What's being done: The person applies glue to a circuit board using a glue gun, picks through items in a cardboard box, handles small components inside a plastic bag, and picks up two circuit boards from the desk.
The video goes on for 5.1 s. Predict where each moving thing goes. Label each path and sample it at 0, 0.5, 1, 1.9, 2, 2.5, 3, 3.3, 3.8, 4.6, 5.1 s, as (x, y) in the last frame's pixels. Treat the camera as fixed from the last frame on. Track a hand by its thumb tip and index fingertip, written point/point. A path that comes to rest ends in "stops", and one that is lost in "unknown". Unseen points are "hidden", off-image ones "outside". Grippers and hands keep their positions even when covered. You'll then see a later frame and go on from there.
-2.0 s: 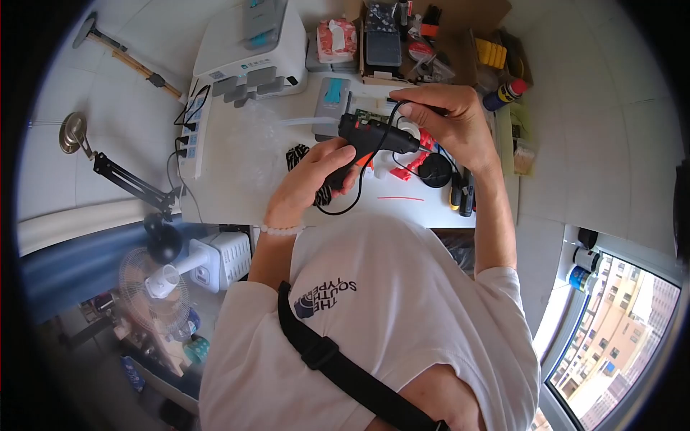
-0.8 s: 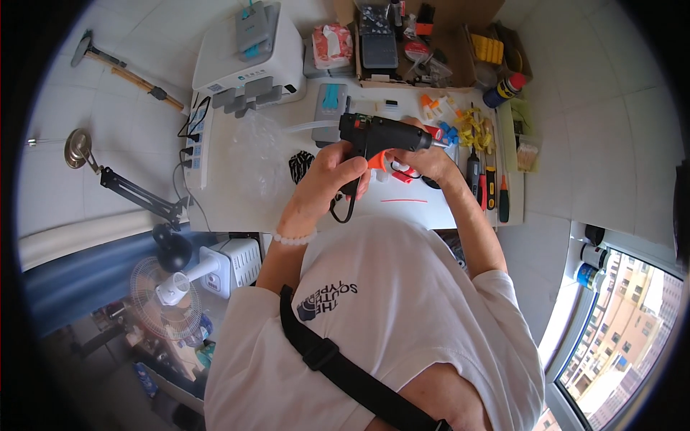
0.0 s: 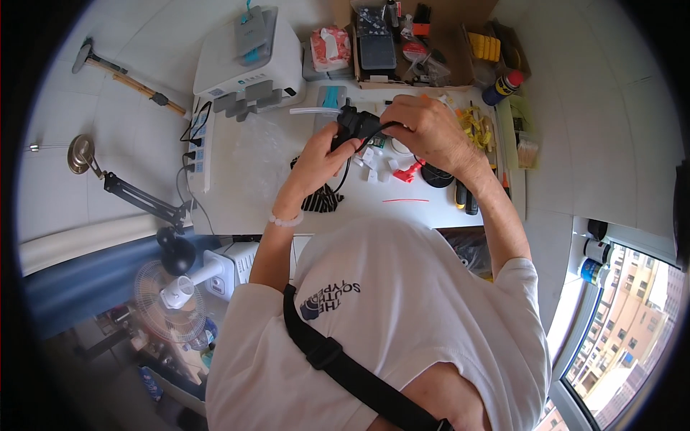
black hot glue gun with cord: (358, 126) (366, 126) (339, 97) (358, 93) (347, 86) (380, 128) (360, 100) (334, 88) (383, 143) (367, 104) (374, 109)
left hand: (354, 140)/(343, 144) (351, 144)/(360, 143) (346, 116)/(333, 112) (347, 115)/(355, 116) (346, 107)/(346, 107) (370, 142)/(373, 137) (338, 124)/(360, 120) (335, 112)/(332, 108) (368, 159)/(377, 149) (352, 120)/(367, 117) (373, 131)/(373, 127)
right hand: (390, 132)/(390, 124) (391, 128)/(382, 125) (375, 163)/(376, 160) (379, 138)/(378, 152) (375, 160)/(378, 170) (396, 116)/(398, 110) (373, 124)/(368, 134) (373, 182)/(368, 171) (395, 116)/(392, 113) (383, 140)/(378, 114) (366, 142)/(380, 131)

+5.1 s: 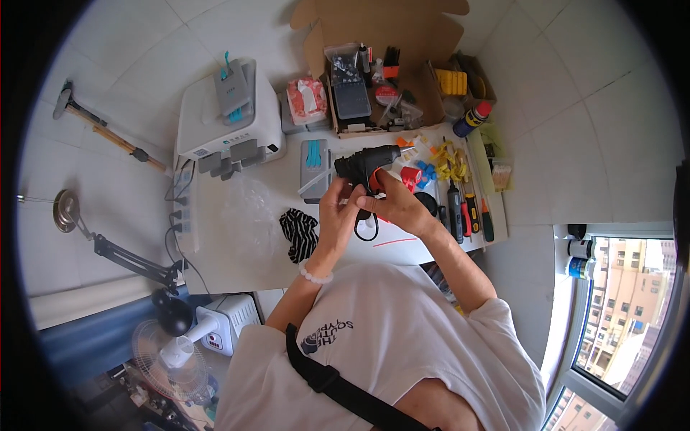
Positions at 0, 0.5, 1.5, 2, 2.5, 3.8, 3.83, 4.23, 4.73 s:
black hot glue gun with cord: (361, 165) (341, 156) (347, 148) (375, 124) (435, 79) (425, 63) (423, 63) (420, 79) (418, 86)
left hand: (363, 187)/(362, 182) (342, 175)/(341, 174) (355, 166)/(352, 164) (368, 163)/(360, 155) (359, 180)/(358, 176) (358, 185)/(356, 180) (358, 185)/(356, 180) (352, 184)/(352, 180) (351, 181)/(350, 176)
right hand: (357, 198)/(367, 184) (343, 185)/(356, 159) (348, 192)/(363, 152) (373, 162)/(390, 128) (433, 112)/(450, 84) (446, 83)/(437, 60) (444, 82)/(435, 60) (437, 85)/(427, 76) (435, 90)/(425, 83)

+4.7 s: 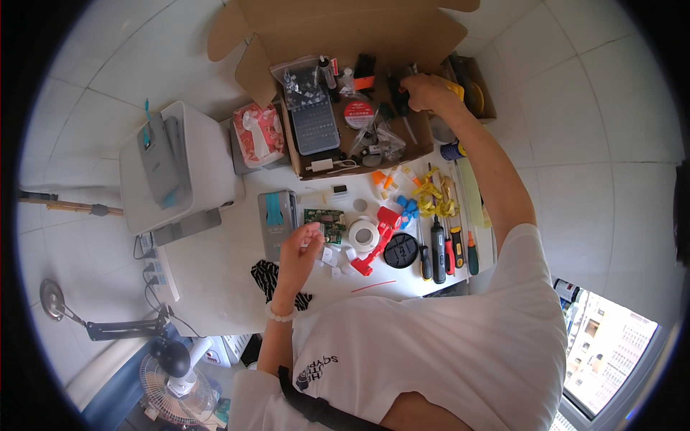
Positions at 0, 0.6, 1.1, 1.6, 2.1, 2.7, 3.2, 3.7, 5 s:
black hot glue gun with cord: (399, 97) (393, 103) (402, 101) (414, 74) (418, 70) (422, 69) (408, 84) (401, 94) (394, 105)
left hand: (320, 237)/(318, 226) (319, 232)/(316, 221) (318, 233)/(315, 222) (327, 217)/(325, 205) (331, 214)/(327, 200) (331, 219)/(327, 205) (326, 222)/(323, 210) stops
right hand: (420, 104)/(408, 92) (411, 102)/(406, 96) (423, 109)/(410, 93) (422, 102)/(433, 86) (418, 100)/(436, 88) (432, 99)/(445, 82) (427, 106)/(428, 88) (414, 107)/(415, 96) (417, 110)/(405, 100)

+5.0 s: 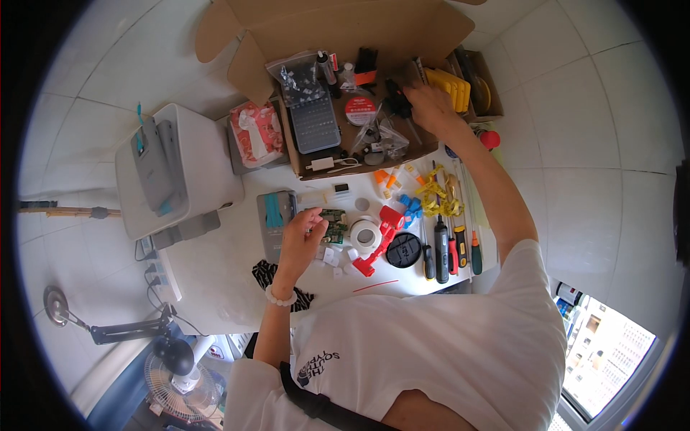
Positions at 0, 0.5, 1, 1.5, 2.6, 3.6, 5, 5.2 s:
right hand: (422, 106)/(408, 95) (416, 109)/(409, 99) (415, 107)/(408, 99) (412, 99)/(405, 88) (415, 110)/(410, 95) (428, 121)/(430, 102) (425, 114)/(423, 99) (391, 132)/(392, 125)

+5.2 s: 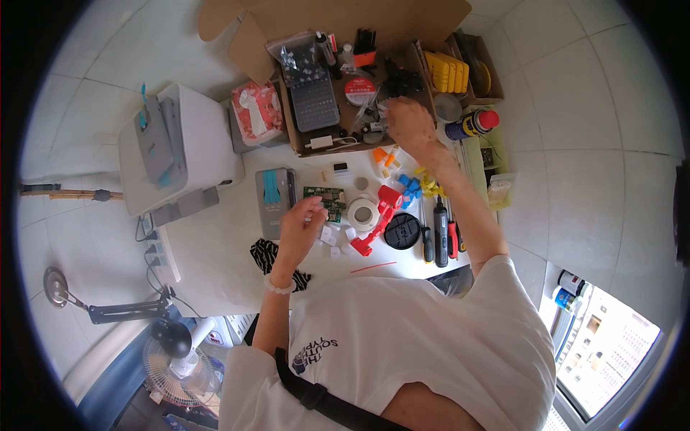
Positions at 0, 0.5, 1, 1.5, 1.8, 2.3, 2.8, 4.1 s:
small green circuit board: hidden hidden hidden hidden (391, 103) (352, 168) (321, 199) (316, 198)
left hand: (322, 211)/(320, 200) (323, 214)/(318, 202) (324, 213)/(321, 199) (327, 210)/(324, 199) (326, 208)/(322, 194) (348, 169)/(343, 149) (317, 198)/(322, 192) (311, 196)/(317, 190)
right hand: (391, 112)/(393, 105) (371, 103)/(381, 103) (377, 107)/(387, 109) (393, 103)/(398, 108) (401, 108)/(399, 102) (369, 164)/(364, 153) (382, 105)/(372, 84) (422, 88)/(410, 68)

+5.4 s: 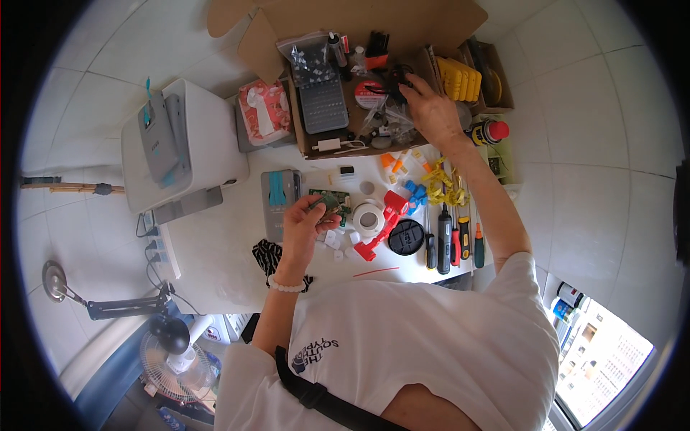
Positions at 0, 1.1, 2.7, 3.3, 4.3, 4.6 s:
black hot glue gun with cord: (398, 83) (406, 83) (420, 93) (421, 95) (430, 100) (426, 94)
small green circuit board: (322, 206) (334, 216) hidden hidden hidden hidden
round tin with red and white label: (370, 94) (370, 94) (371, 94) (374, 91) (408, 66) (403, 65)
left hand: (320, 204)/(324, 198) (326, 211)/(331, 211) (353, 108)/(352, 101) (360, 107)/(355, 82) (396, 80)/(396, 58) (394, 80)/(389, 61)
right hand: (415, 104)/(406, 87) (422, 89)/(418, 78) (435, 129)/(432, 111) (434, 134)/(433, 114) (432, 145)/(432, 127) (432, 142)/(431, 119)

